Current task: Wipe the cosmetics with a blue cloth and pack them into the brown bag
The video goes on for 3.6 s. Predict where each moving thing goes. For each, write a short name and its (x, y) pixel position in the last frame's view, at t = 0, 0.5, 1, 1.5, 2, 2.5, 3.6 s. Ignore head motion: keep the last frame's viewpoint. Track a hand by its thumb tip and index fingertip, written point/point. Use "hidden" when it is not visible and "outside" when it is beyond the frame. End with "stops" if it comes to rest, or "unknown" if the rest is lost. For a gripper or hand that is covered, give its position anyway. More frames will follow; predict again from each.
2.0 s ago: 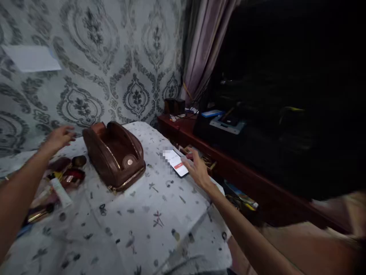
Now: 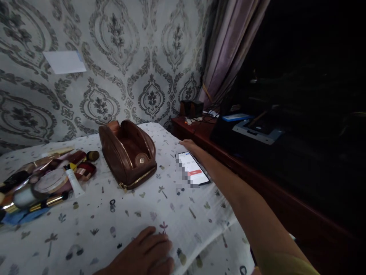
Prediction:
smartphone with lit screen: (193, 169) (193, 169) (190, 170) (184, 169) (179, 172) (183, 171) (183, 171)
left hand: (167, 266)/(170, 261) (163, 273)/(170, 264) outside/(172, 271) outside/(171, 272) outside/(168, 271) (92, 198)/(98, 190) (13, 164)/(12, 158)
right hand: (179, 140)/(181, 140) (194, 143)/(194, 144) (187, 181)/(199, 162) (183, 179)/(195, 164) (177, 184)/(191, 166) (112, 217)/(111, 221) (76, 184)/(72, 171)

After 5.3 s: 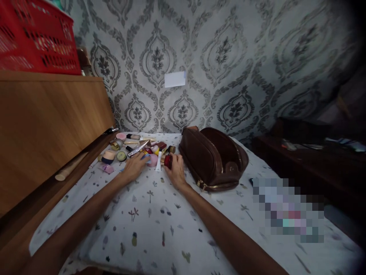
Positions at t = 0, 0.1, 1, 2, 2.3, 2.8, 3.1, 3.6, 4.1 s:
red cosmetic jar with gold lid: (168, 161) (167, 161) hidden (181, 171) (176, 172) stops
blue cloth: (145, 157) hidden hidden hidden (108, 167) (117, 166) (113, 163) (107, 159) (171, 167)
left hand: (143, 161)/(150, 157) (147, 157)/(155, 154) (137, 146)/(143, 142) (150, 156)/(154, 150) (115, 162)/(107, 154) (118, 153)/(116, 147) (95, 166)/(96, 166) (110, 144)/(107, 141) (168, 164)/(171, 162)

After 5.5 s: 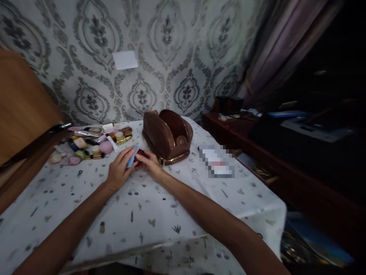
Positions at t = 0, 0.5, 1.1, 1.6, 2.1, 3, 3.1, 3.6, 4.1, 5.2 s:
red cosmetic jar with gold lid: (141, 156) (135, 154) (141, 151) (141, 150) (129, 164) (138, 152) (137, 154) (137, 161) (139, 155) (139, 155)
blue cloth: (132, 157) (127, 155) (130, 161) (129, 159) (118, 170) (124, 166) (123, 166) (125, 165) (132, 161) (122, 159)
left hand: (136, 162)/(137, 149) (133, 159)/(131, 149) (133, 161)/(133, 157) (133, 158)/(135, 156) (127, 151)/(128, 154) (127, 155)/(127, 157) (126, 154)/(126, 157) (126, 153)/(128, 156) (129, 159)/(134, 155) (125, 151)/(122, 155)
right hand: (135, 155)/(136, 154) (137, 153)/(135, 151) (139, 150)/(142, 148) (135, 157)/(143, 147) (126, 175)/(128, 158) (137, 155)/(140, 149) (136, 157)/(137, 149) (139, 155)/(136, 152) (139, 153)/(138, 151) (144, 147)/(137, 150)

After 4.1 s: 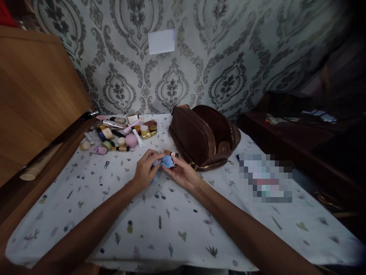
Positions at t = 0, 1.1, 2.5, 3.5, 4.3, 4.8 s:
red cosmetic jar with gold lid: (170, 157) (170, 156) (171, 158) (168, 161) (164, 162) (172, 161)
blue cloth: (163, 163) (153, 159) (158, 166) (160, 160) (157, 158) (168, 158)
left hand: (160, 160)/(166, 157) (157, 151)/(152, 155) (161, 161)/(159, 157) (162, 162)/(166, 155) (157, 159)/(163, 154) (165, 168)/(175, 161)
right hand: (170, 154)/(169, 152) (176, 148)/(168, 151) (173, 151)/(168, 154) (170, 153)/(165, 158) (169, 155)/(167, 159) (175, 148)/(170, 159)

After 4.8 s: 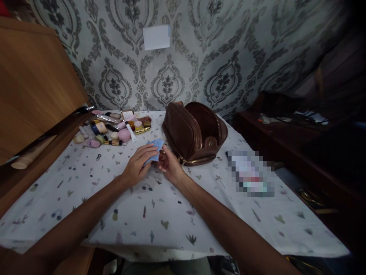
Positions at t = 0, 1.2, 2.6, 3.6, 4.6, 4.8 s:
red cosmetic jar with gold lid: (160, 154) (157, 147) (154, 150) (173, 161) (192, 168) (207, 119)
blue cloth: (155, 150) (146, 159) (146, 160) (159, 156) (172, 142) (174, 142)
left hand: (152, 160)/(161, 153) (151, 155)/(151, 151) (148, 152)/(149, 142) (176, 142)/(170, 148) (186, 140)/(186, 129) (184, 138)/(183, 126)
right hand: (163, 142)/(159, 152) (153, 153)/(162, 144) (159, 147)/(157, 147) (168, 167)/(171, 148) (194, 171)/(191, 155) (212, 119)/(214, 108)

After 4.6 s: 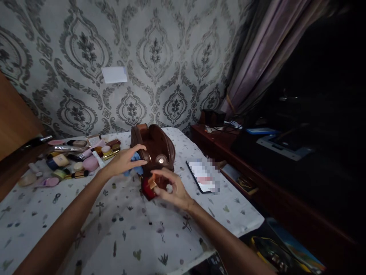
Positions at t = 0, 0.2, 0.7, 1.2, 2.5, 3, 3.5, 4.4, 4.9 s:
red cosmetic jar with gold lid: (152, 186) (157, 143) hidden hidden hidden hidden hidden hidden hidden
blue cloth: (136, 164) (137, 165) (138, 165) (138, 165) (140, 167) (139, 168) (132, 165) (101, 169) (100, 170)
left hand: (146, 161)/(147, 150) (145, 160)/(144, 148) (143, 161)/(143, 149) (144, 160)/(143, 149) (147, 160)/(145, 151) (147, 162)/(146, 150) (134, 158)/(132, 144) (105, 168)/(103, 166) (103, 166)/(101, 169)
right hand: (154, 189)/(150, 174) (159, 144)/(161, 134) (142, 143)/(144, 141) (142, 143)/(146, 140) (149, 137)/(148, 134) (141, 144)/(145, 140) unknown

